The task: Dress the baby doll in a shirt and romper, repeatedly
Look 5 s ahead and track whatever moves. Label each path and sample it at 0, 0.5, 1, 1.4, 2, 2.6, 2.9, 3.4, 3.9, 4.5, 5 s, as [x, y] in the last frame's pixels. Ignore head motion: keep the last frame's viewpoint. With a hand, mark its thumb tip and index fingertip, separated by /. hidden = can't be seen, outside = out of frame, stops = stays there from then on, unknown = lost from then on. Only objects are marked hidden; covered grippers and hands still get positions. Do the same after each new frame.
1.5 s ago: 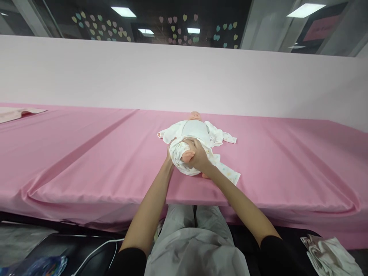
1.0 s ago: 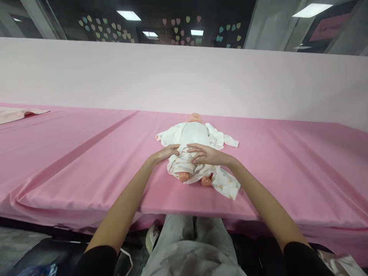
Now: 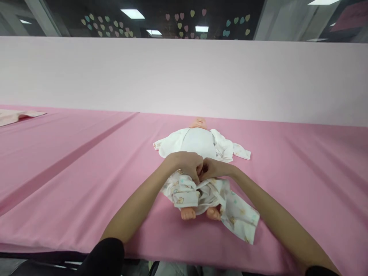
white patterned baby pants: [202, 195] [205, 183] [203, 184] [201, 182] [200, 182] [197, 178] [197, 178] [195, 177] stops
left hand: [199, 186]/[196, 181] [211, 149]/[204, 155] [194, 166]/[195, 158] [184, 155]/[188, 155] [193, 168]/[193, 164] [200, 164]/[203, 157] [200, 148]/[202, 148] [197, 153]/[199, 151] [199, 149]/[199, 147] [197, 148]/[198, 139] [199, 144]/[203, 143]
right hand: [199, 183]/[197, 180] [205, 157]/[206, 162] [201, 159]/[201, 160] [202, 165]/[202, 162] [198, 160]/[199, 157] [202, 146]/[202, 148] [197, 165]/[196, 158] [199, 165]/[195, 160] [198, 157]/[195, 153] [201, 154]/[196, 151] [202, 159]/[198, 155]

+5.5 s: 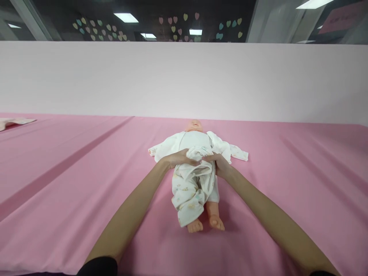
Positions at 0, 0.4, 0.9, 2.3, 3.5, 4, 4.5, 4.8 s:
white patterned baby pants: [192, 184] [192, 186] [192, 186] [186, 189] [190, 190] [194, 190] [193, 188] [195, 192]
left hand: [199, 163]/[203, 154] [198, 163]/[200, 163] [197, 170]/[206, 160] [181, 166]/[181, 170] [179, 157]/[184, 163] [182, 170]/[192, 172] [193, 168]/[195, 162] [191, 171]/[194, 169]
right hand: [201, 160]/[195, 156] [201, 166]/[193, 155] [205, 168]/[196, 157] [200, 165]/[200, 162] [194, 172]/[197, 171] [193, 171]/[196, 169] [203, 167]/[204, 163] [210, 158]/[209, 164]

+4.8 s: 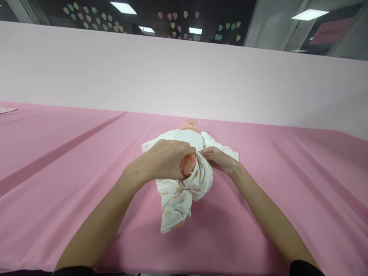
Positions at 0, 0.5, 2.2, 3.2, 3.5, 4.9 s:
white patterned baby pants: [183, 189] [185, 191] [193, 184] [188, 181] [190, 181] [193, 179]
left hand: [180, 168]/[183, 166] [184, 171]/[187, 172] unknown
right hand: [199, 156]/[199, 162] [199, 162]/[203, 165] [203, 156]/[205, 156] [196, 147]/[196, 148] [198, 141]/[203, 147] [212, 139]/[201, 146]

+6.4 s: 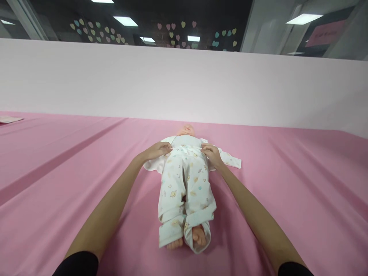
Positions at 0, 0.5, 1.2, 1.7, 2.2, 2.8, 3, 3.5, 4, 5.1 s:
left hand: [173, 150]/[169, 152] [177, 141]/[175, 145] [178, 146]/[180, 145] [173, 142]/[173, 142] [165, 135]/[164, 136] [186, 130]/[186, 135] [182, 135]/[183, 133] [186, 136]/[187, 138] [188, 138]/[190, 137] [188, 137]/[188, 137]
right hand: [202, 150]/[205, 154] [203, 151]/[205, 157] [197, 146]/[196, 146] [197, 141]/[197, 142] [214, 146]/[217, 149] [193, 131]/[189, 130] [194, 133]/[192, 134] [198, 140]/[198, 135] [194, 137]/[195, 131] [190, 139]/[188, 135]

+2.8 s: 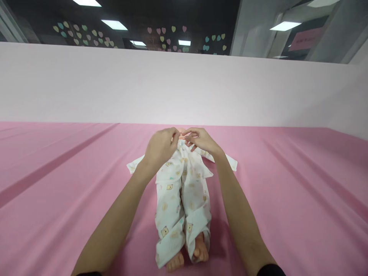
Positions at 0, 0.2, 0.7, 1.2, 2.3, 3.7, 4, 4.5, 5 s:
white patterned baby shirt: [183, 156] [184, 156] [184, 159] [184, 160] [182, 158] [183, 160] [184, 163] stops
left hand: [180, 136]/[181, 141] [176, 140]/[178, 138] [181, 141]/[182, 143] [182, 142]/[185, 141] [182, 141]/[182, 142] [184, 152]/[184, 143] [185, 159]/[187, 156] [181, 157]/[185, 154] [181, 157]/[183, 152]
right hand: [187, 136]/[183, 135] [189, 137]/[186, 138] [193, 144]/[193, 139] [189, 142]/[190, 135] [185, 144]/[182, 140] [188, 150]/[185, 147] [190, 156]/[187, 156] stops

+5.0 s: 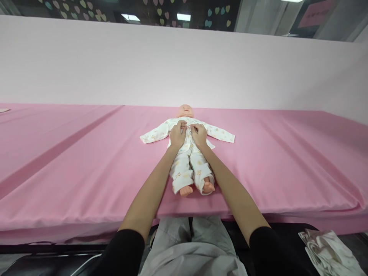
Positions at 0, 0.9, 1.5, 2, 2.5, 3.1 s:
left hand: [185, 128]/[187, 124] [185, 128]/[184, 128] [185, 128]/[182, 125] [185, 128]/[183, 128] [185, 129]/[185, 129] [187, 138]/[188, 135]

